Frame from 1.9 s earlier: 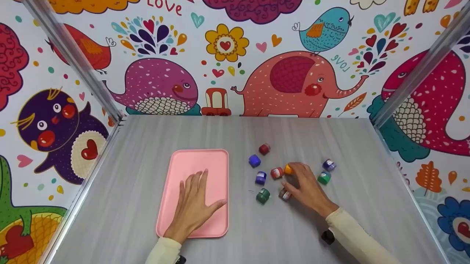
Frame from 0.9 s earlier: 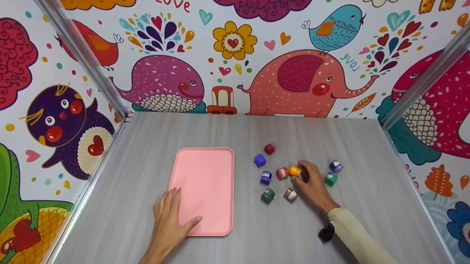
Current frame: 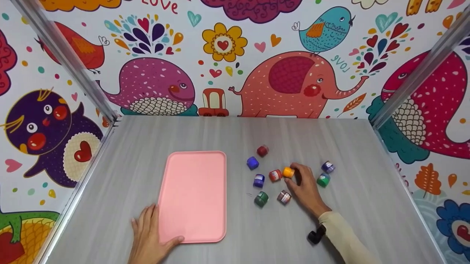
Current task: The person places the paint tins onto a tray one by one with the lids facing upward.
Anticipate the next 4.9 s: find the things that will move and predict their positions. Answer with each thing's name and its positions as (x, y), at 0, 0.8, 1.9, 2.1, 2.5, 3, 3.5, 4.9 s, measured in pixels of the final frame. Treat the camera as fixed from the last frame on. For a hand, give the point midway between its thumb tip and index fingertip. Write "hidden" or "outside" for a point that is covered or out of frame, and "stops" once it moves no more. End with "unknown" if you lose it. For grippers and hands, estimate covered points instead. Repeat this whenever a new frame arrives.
yellow paint tin: (288, 172) (288, 172) (288, 173) (287, 173) (284, 171) (281, 170) (273, 172) (245, 177)
right hand: (288, 175) (288, 177) (287, 178) (286, 176) (283, 175) (280, 174) (271, 176) (243, 182)

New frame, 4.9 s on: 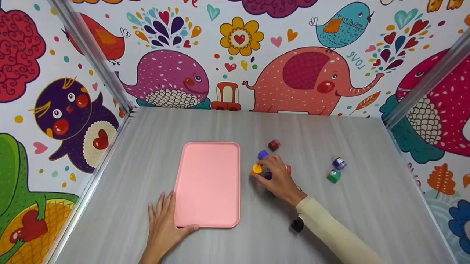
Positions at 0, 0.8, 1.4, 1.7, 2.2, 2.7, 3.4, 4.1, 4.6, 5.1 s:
yellow paint tin: (256, 169) (238, 177) (228, 185) (222, 188) (212, 194) (202, 201) stops
right hand: (254, 174) (236, 182) (226, 190) (220, 193) (210, 199) (201, 205) (205, 204) (232, 190) (253, 181) (270, 173)

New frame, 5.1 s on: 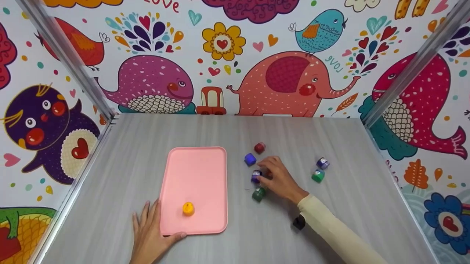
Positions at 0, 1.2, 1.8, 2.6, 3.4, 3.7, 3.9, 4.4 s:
orange-red paint tin: hidden (271, 171) (271, 169) (272, 168) (269, 170) (266, 171) (264, 171) (256, 170)
right hand: (256, 175) (271, 175) (271, 174) (271, 172) (269, 174) (264, 176) (262, 175) (255, 174)

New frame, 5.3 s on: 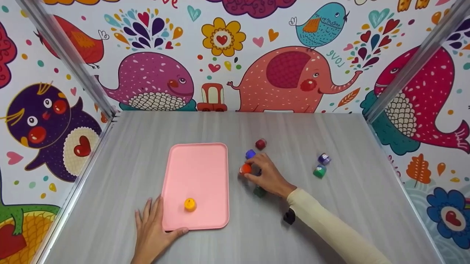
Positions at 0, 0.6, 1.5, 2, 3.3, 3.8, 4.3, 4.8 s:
orange-red paint tin: (245, 169) (236, 173) (227, 176) (222, 179) (208, 184) (202, 187) (195, 187) (195, 188)
right hand: (244, 173) (235, 178) (224, 181) (219, 183) (206, 190) (200, 191) (194, 192) (196, 192)

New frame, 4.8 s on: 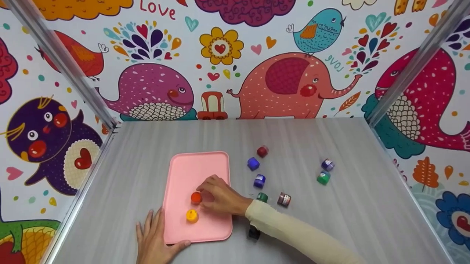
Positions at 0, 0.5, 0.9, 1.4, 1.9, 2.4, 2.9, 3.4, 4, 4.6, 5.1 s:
right hand: (197, 202) (217, 190) (232, 188) (243, 187) (256, 186) (266, 187) (266, 196) (262, 204) (259, 206) (258, 204) (257, 203)

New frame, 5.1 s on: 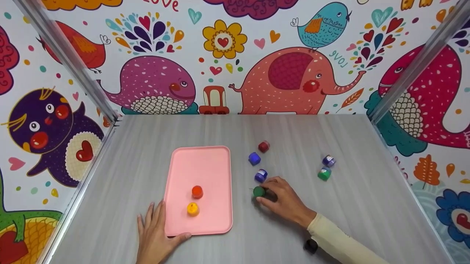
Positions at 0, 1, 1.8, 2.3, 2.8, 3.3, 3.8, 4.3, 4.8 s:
dark green paint tin: (258, 192) (242, 192) (229, 194) (223, 198) (218, 201) (212, 206) stops
right hand: (258, 197) (240, 198) (227, 200) (221, 204) (217, 207) (211, 212) (209, 213) (222, 204) (241, 192)

